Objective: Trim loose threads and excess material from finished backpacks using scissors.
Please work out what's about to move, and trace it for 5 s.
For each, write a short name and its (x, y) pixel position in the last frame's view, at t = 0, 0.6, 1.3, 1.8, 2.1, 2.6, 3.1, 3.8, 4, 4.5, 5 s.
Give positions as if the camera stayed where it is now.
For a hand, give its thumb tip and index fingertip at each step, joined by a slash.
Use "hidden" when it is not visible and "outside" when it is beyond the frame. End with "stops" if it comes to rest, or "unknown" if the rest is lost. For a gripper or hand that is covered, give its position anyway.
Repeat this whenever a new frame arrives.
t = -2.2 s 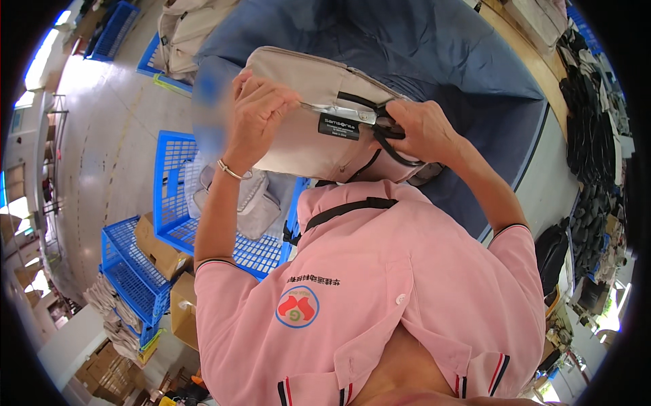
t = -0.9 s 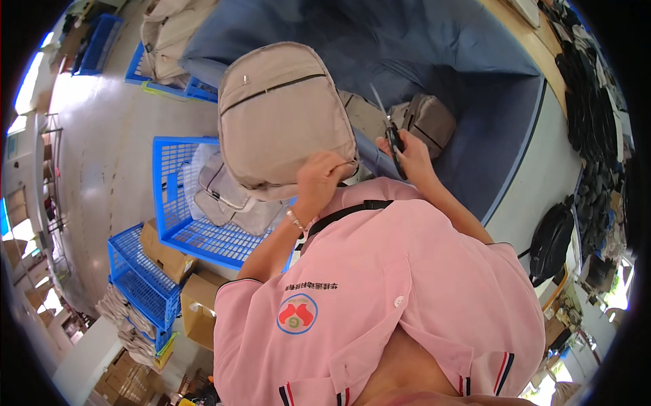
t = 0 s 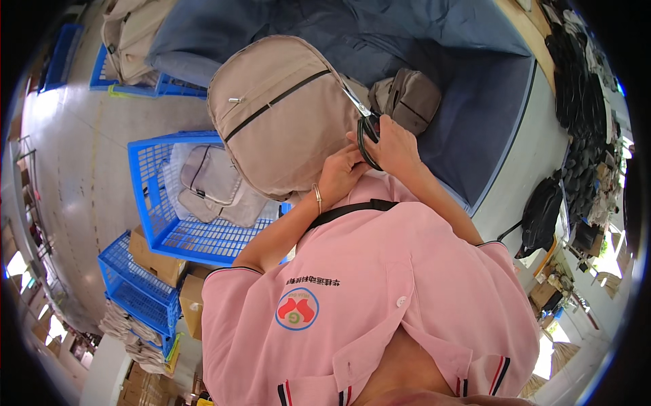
black-handled scissors: (365, 114) (363, 106) (357, 96) (359, 83) (353, 86) (395, 90) (387, 95) (376, 112) (375, 112) (383, 119) (382, 127)
beige backpack: (283, 114) (286, 111) (293, 106) (291, 103) (287, 98) (241, 66) (280, 110) (290, 98) (294, 98) (297, 95) (303, 96)
left hand: (367, 167)/(371, 157) (368, 164)/(371, 156) (252, 175)/(255, 168) (251, 176)/(249, 174) (242, 165)/(242, 163) (211, 148)/(203, 144) (238, 159)/(232, 155) (264, 139)/(262, 131) (271, 134)/(269, 128) (281, 137)/(278, 131) (283, 143)/(278, 139)
right hand: (354, 135)/(381, 131) (359, 126)/(378, 127) (350, 116)/(377, 108) (346, 105)/(368, 109) (341, 105)/(358, 110) (378, 107)/(392, 101) (397, 122)/(411, 72) (398, 132)/(410, 104) (396, 133)/(408, 110) (394, 148)/(418, 113) (393, 150)/(413, 127)

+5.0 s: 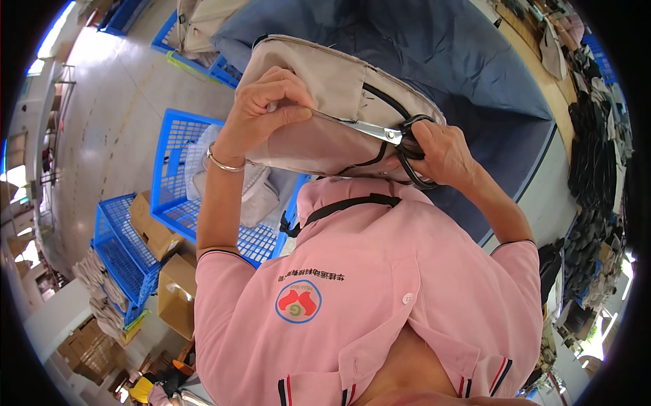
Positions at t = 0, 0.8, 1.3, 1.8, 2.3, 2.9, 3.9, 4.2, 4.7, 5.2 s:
black-handled scissors: (393, 136) (395, 111) (410, 181) (445, 206) (444, 220) (435, 197) (409, 120) (407, 130) (392, 104) (375, 98)
beige backpack: (336, 112) (296, 150) (242, 187) stops
beige backpack: (368, 125) (368, 125) (368, 125) (368, 125) (355, 138) (386, 91) (324, 122) stops
left hand: (309, 116)/(306, 110) (220, 176)/(217, 170) (178, 190)/(178, 187) (356, 89)/(354, 88) (342, 121)/(328, 117) (384, 99)/(372, 93) (283, 72)/(274, 58) (326, 68)/(328, 61) (326, 64)/(323, 65) (326, 65)/(322, 66)
right hand: (398, 159)/(419, 141) (377, 142)/(407, 117) (407, 196)/(422, 184) (434, 211)/(440, 212) (433, 219)/(441, 220) (425, 199)/(434, 204) (389, 133)/(396, 130) (387, 144)/(396, 142) (391, 115)/(406, 106) (374, 113)/(394, 106)

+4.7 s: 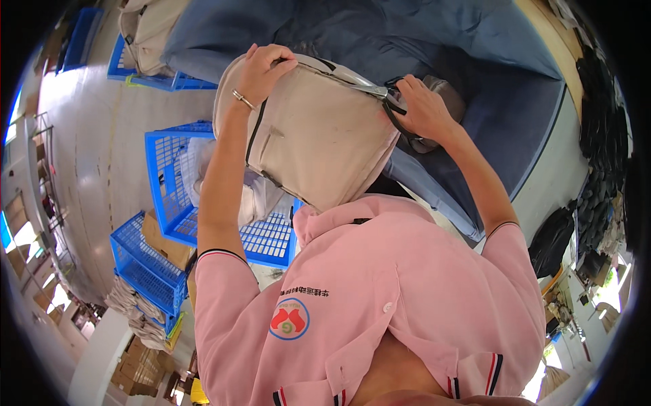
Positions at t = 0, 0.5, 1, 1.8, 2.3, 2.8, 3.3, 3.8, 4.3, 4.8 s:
black-handled scissors: (382, 93) (361, 89) (356, 84) (375, 72) (433, 88) (384, 136) (373, 124) (356, 123) stops
beige backpack: (313, 132) (310, 130) (310, 129) (300, 122) (259, 158) (294, 148) (306, 137) (303, 131) (301, 121) (299, 115)
left hand: (293, 63)/(289, 64) (293, 64)/(289, 66) (292, 64)/(291, 65) (295, 188)/(301, 185) (227, 204)/(221, 193) (239, 129)/(246, 121) (262, 115)/(267, 108) (266, 110)/(270, 104) (271, 106)/(274, 100) (276, 105)/(279, 101)
right hand: (383, 108)/(400, 92) (363, 109)/(385, 94) (360, 100)/(379, 87) (369, 92)/(387, 92) (415, 104)/(424, 108) (386, 166)/(410, 128) (377, 158)/(399, 122) (366, 148)/(385, 123) (367, 145)/(386, 132) (364, 144)/(383, 130)

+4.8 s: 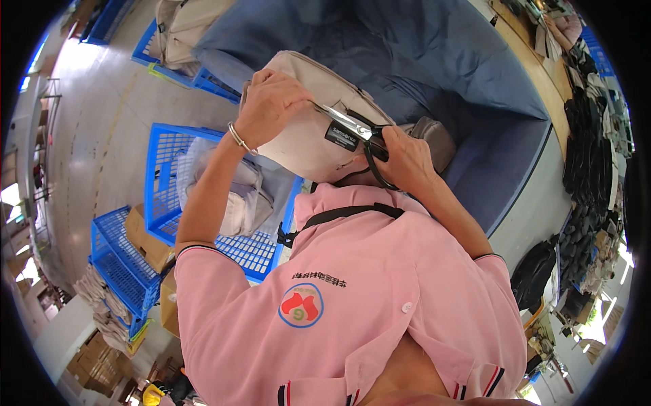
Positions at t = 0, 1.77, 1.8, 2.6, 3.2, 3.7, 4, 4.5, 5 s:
black-handled scissors: (364, 132) (420, 175) (418, 178) (398, 176) (399, 173) (399, 172) (402, 172) (416, 167) (416, 138)
beige backpack: (317, 120) (341, 147) (342, 150) (340, 151) (339, 149) (336, 149) (339, 153) (339, 150) (318, 128)
left hand: (303, 103)/(307, 100) (371, 213)/(371, 208) (372, 215)/(371, 211) (372, 223)/(369, 218) (370, 225)/(367, 220) (369, 225)/(366, 220) (307, 174)/(301, 168) (283, 175)/(280, 172) (252, 153)/(247, 148)
right hand: (369, 153)/(387, 143) (407, 180)/(408, 192) (405, 185)/(408, 196) (383, 189)/(402, 198) (384, 185)/(404, 194) (384, 188)/(398, 195) (389, 184)/(404, 194) (404, 170)/(403, 186) (402, 152)/(414, 157)

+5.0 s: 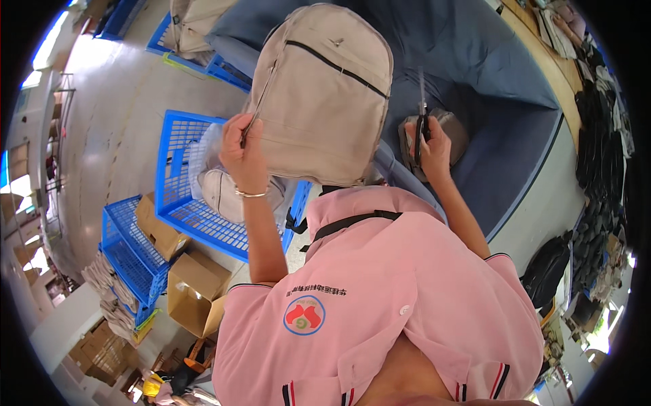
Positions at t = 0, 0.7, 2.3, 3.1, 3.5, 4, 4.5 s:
black-handled scissors: (422, 114) (406, 94) (460, 158) (429, 130) (449, 136) (484, 87) (434, 79)
beige backpack: (320, 99) (321, 102) (192, 170) hidden hidden (236, 179) (236, 179)
beige backpack: (442, 139) (442, 139) (442, 139) (438, 138) (435, 130) (437, 74) (352, 84)
left hand: (256, 123)/(251, 119) (263, 97)/(266, 89) (164, 197)/(161, 196) (411, 61)/(414, 68) (415, 108)/(417, 105) (396, 119)/(388, 102) (373, 168)/(379, 139)
right hand: (408, 127)/(420, 133) (417, 116)/(428, 84) (454, 159)/(451, 172) (426, 138)/(433, 137) (446, 145)/(450, 145) (456, 92)/(465, 95) (411, 99)/(419, 96)

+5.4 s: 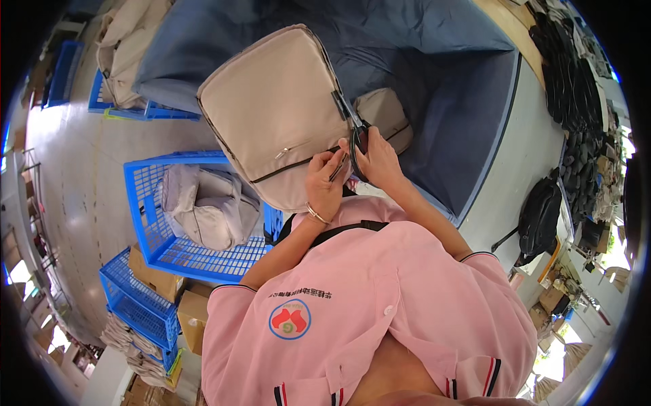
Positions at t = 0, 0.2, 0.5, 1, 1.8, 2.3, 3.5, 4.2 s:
black-handled scissors: (356, 122) (355, 121) (353, 120) (351, 113) (368, 49) (331, 67) (344, 101) (342, 94)
beige backpack: (280, 117) (277, 117) (278, 117) (276, 119) (282, 135) (278, 145) (274, 104) (273, 104)
left hand: (344, 168)/(342, 150) (341, 170)/(342, 150) (341, 171)/(340, 153) (344, 173)/(341, 153) (327, 197)/(331, 183) (239, 185)/(227, 179) (195, 97)/(196, 94) (213, 90)/(209, 88)
right hand: (342, 145)/(367, 143) (340, 144)/(370, 140) (340, 144)/(366, 142) (337, 132)/(363, 134) (351, 68)/(369, 76) (333, 81)/(343, 74) (350, 132)/(370, 88) (347, 118)/(372, 89)

